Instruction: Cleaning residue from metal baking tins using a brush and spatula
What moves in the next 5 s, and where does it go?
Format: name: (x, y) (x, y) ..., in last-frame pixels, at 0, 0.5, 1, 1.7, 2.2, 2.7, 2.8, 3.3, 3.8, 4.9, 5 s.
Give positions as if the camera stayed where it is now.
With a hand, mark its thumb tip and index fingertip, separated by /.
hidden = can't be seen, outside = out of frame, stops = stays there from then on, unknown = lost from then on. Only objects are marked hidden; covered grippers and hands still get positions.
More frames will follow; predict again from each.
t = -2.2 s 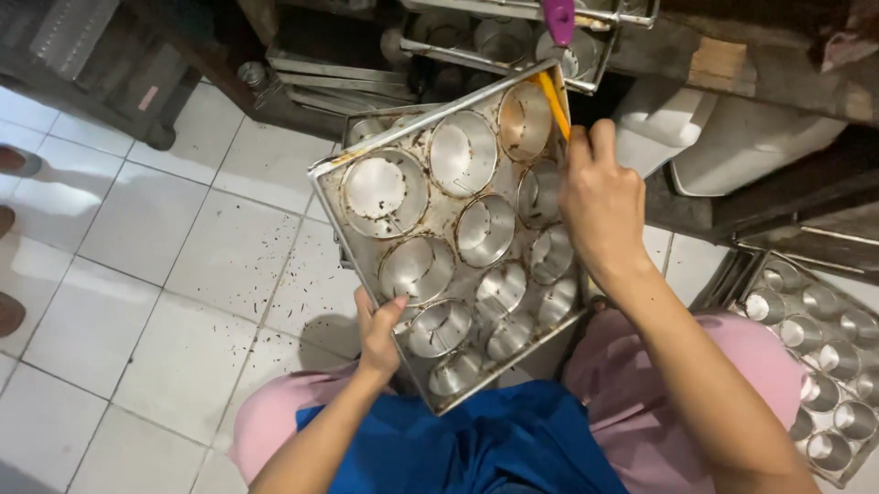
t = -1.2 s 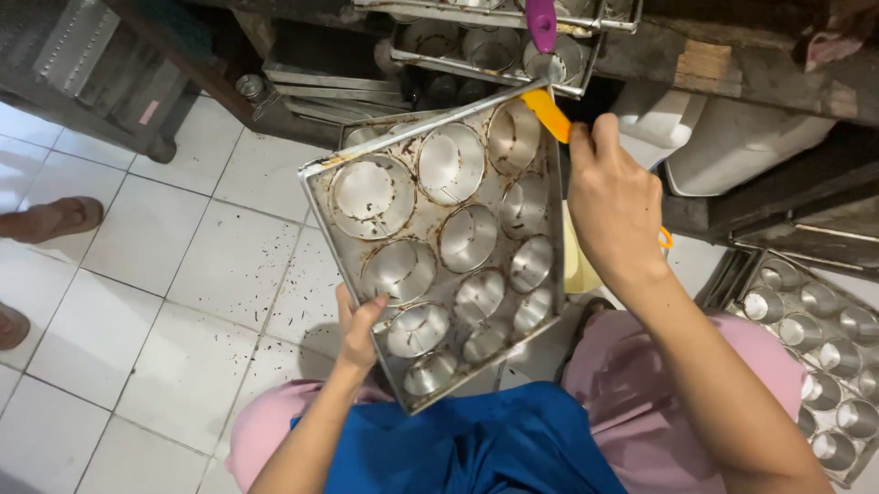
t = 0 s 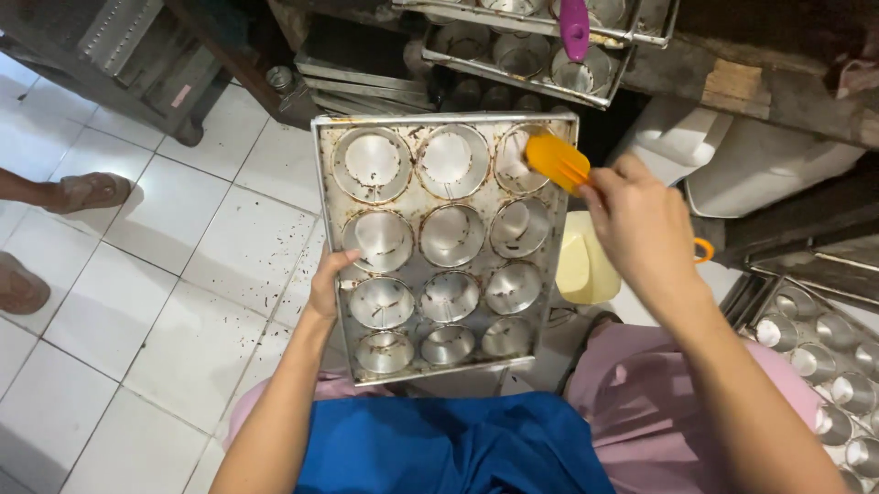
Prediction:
twelve-cup metal muffin tin: (442, 247) (452, 245) (487, 247) (471, 240) (205, 198) (304, 238) (294, 234) (272, 202) (248, 193) (353, 162) (353, 161)
orange plastic spatula: (582, 181) (567, 182) (525, 200) (495, 224) (560, 242) (499, 326) (496, 327) (476, 331) (484, 323) (430, 280) (428, 278)
left hand: (356, 253)/(363, 233) (374, 269)/(374, 253) (419, 274)/(417, 267) (435, 271)/(428, 265) (151, 186)/(154, 168) (326, 266)/(317, 228) (320, 258)/(311, 221) (310, 229)/(296, 199) (236, 202)/(214, 188) (273, 234)/(283, 215) (271, 234)/(280, 216)
right hand: (586, 189)/(595, 185) (574, 191)/(582, 187) (528, 210)/(536, 204) (515, 244)/(511, 231) (563, 254)/(566, 253) (511, 334)/(508, 323) (504, 336)/(502, 327) (480, 339)/(478, 332) (486, 332)/(481, 323) (435, 281)/(445, 282) (435, 279)/(450, 281)

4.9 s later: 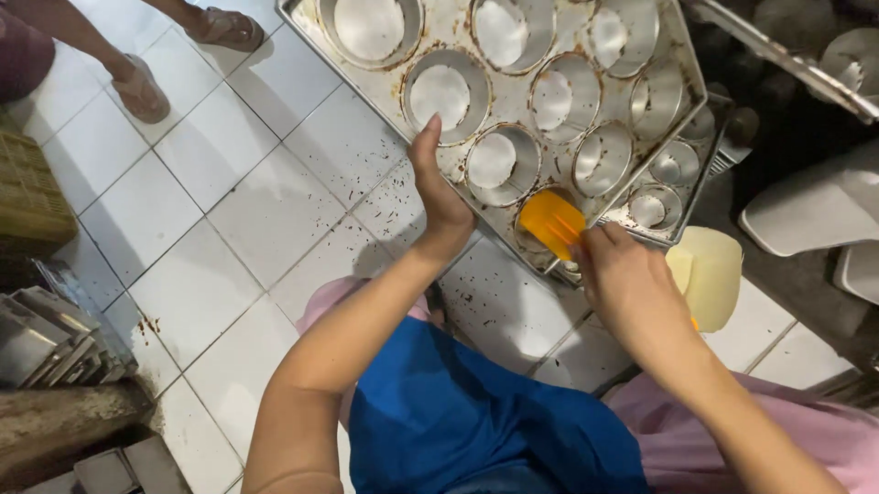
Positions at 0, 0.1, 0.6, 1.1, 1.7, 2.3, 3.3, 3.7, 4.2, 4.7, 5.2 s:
twelve-cup metal muffin tin: (529, 82) (530, 81) (504, 60) (550, 74) (585, 111) (593, 136) (603, 139) (584, 134) (554, 116) stops
orange plastic spatula: (571, 247) (573, 245) (579, 223) (617, 200) (552, 223) (533, 240) (539, 237) (530, 244) (574, 235) (541, 232) (540, 254)
left hand: (417, 139)/(428, 121) (416, 138)/(425, 121) (438, 143)/(424, 124) (445, 110)/(453, 93) (490, 101)/(498, 86) (525, 98)/(529, 107) (547, 108)/(558, 91) (500, 105)/(511, 99) (409, 88)/(437, 78) (420, 93)/(449, 80) (446, 108)/(462, 90)
right hand: (581, 250)/(587, 255) (584, 249)/(595, 256) (577, 232)/(595, 242) (644, 202)/(625, 184) (587, 226)/(560, 202) (559, 231)/(558, 222) (570, 241)/(557, 222) (539, 255)/(546, 252) (602, 246)/(582, 214) (563, 255)/(538, 210) (576, 269)/(554, 239)

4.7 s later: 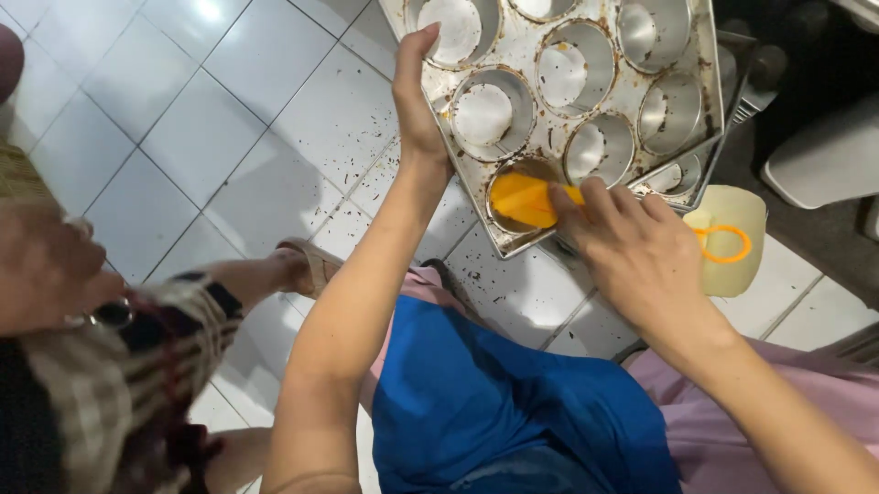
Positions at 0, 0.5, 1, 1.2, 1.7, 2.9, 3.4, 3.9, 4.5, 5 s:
twelve-cup metal muffin tin: (566, 69) (572, 66) (568, 43) (562, 41) (549, 36) (584, 41) (578, 55) (558, 84) (574, 16) outside
orange plastic spatula: (563, 200) (561, 225) (633, 184) (615, 192) (580, 213) (652, 201) (668, 218) (724, 170) (791, 124) (691, 151)
left hand: (419, 43)/(452, 26) (450, 60)/(467, 38) (450, 67)/(457, 52) (454, 81)/(461, 61) (464, 84)/(460, 65) (446, 52)/(460, 39) (421, 41)/(454, 27) (403, 32)/(420, 14) (396, 91)/(462, 65) (399, 41)/outside
right hand: (588, 225)/(559, 175) (603, 240)/(578, 207) (635, 196)/(649, 208) (615, 204)/(622, 222) (580, 224)/(577, 241) (669, 222)/(670, 204) (701, 222)/(700, 200) (682, 193)/(697, 181) (715, 113)/(733, 106) (628, 150)/(643, 136)

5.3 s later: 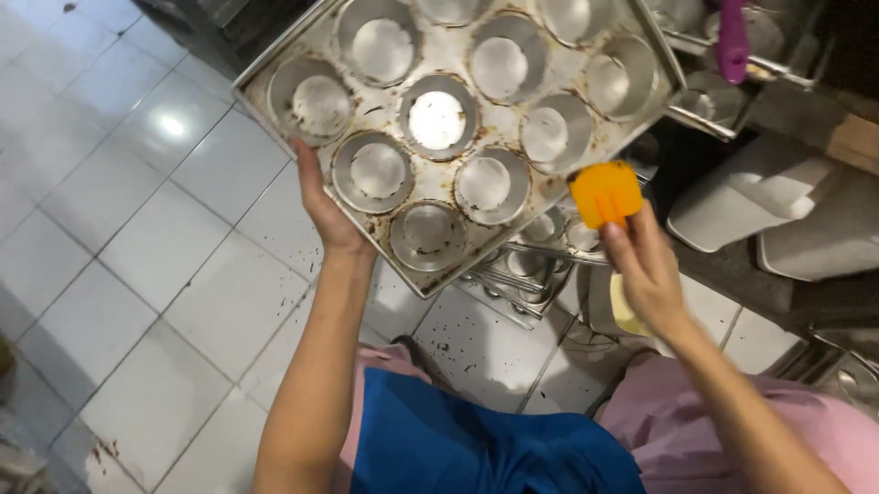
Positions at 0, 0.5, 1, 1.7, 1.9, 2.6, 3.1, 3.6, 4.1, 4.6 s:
twelve-cup metal muffin tin: (464, 103) (506, 134) (539, 162) (560, 172) (559, 172) (549, 177) (541, 180) (541, 173) (541, 179) (556, 180)
orange plastic spatula: (614, 220) (566, 248) (490, 296) (503, 297) (507, 295) (508, 275) (488, 285) (496, 280) (493, 277) (498, 273)
left hand: (289, 143)/(329, 108) (365, 142)/(375, 113) (403, 160)/(414, 133) (447, 183)/(442, 158) (443, 182)/(442, 156) (445, 199)/(428, 159) (460, 204)/(450, 140) (428, 187)/(423, 155) (449, 184)/(440, 135) (497, 197)/(478, 127)
right hand: (603, 230)/(600, 216) (577, 240)/(578, 236) (503, 301)/(502, 283) (516, 306)/(521, 294) (517, 311)/(525, 295) (528, 276)/(519, 260) (503, 298)/(502, 286) (506, 292)/(509, 280) (524, 262)/(520, 258) (521, 280)/(507, 267)

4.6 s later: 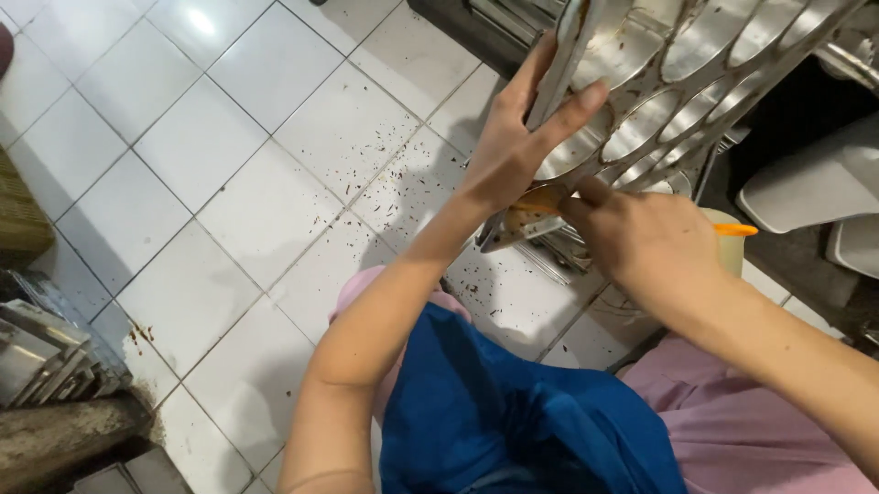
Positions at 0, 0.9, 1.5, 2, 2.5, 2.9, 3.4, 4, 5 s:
twelve-cup metal muffin tin: (666, 93) (671, 86) (659, 74) (641, 89) (620, 101) (629, 99) (628, 107) (574, 110) (401, 160)
orange plastic spatula: (566, 206) (601, 220) (605, 216) (622, 215) (589, 239) (586, 218) (564, 260) (588, 163) (523, 289)
left hand: (592, 110)/(569, 21) (491, 84)/(497, 62) (477, 86)/(485, 65) (503, 78)/(507, 48) (515, 79)/(518, 56) (507, 76)/(513, 56) (502, 84)/(504, 75) (443, 93)/(443, 76) (421, 222)/(430, 179)
right hand: (593, 217)/(578, 201) (602, 237)/(607, 231) (605, 229)/(610, 222) (632, 220)/(633, 208) (630, 243)/(600, 200) (598, 224)/(584, 205) (576, 270)/(570, 264) (613, 168)/(615, 153) (531, 302)/(530, 295)

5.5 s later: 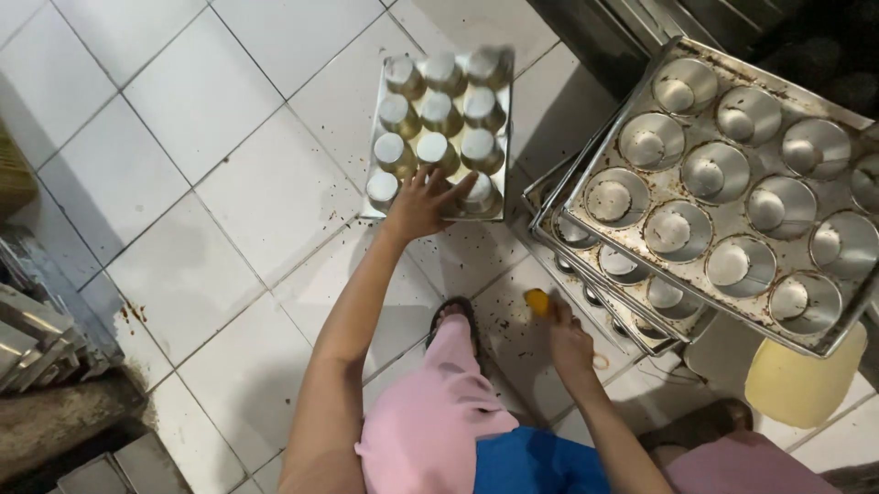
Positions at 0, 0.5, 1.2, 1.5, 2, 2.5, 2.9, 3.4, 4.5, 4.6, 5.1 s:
twelve-cup metal muffin tin: (439, 133) (365, 64) (688, 165) (696, 143) (729, 198) (730, 242) (711, 265) (699, 279) (692, 281) (680, 279) (701, 219)
orange plastic spatula: (548, 312) (563, 317) (729, 303) (731, 318) (816, 264) (768, 279) (691, 294) (664, 329) (633, 341) (671, 334) (773, 388)
left hand: (455, 216)/(475, 171) (325, 84)/(293, 53) (489, 161)/(521, 106) (508, 168)/(507, 113) (552, 167)/(549, 110) (594, 182)/(578, 123) (615, 206)/(603, 143) (601, 199)/(609, 136) (616, 202)/(615, 147) (599, 192)/(597, 149) (538, 151)/(559, 108)
right hand: (560, 321)/(555, 297) (569, 327)/(569, 316) (734, 321)/(751, 300) (745, 339)/(762, 325) (816, 276)/(829, 273) (754, 287)/(770, 292) (708, 301)/(704, 290) (688, 344)/(644, 323) (658, 345)/(614, 341) (693, 345)/(644, 335) (776, 394)/(763, 358)

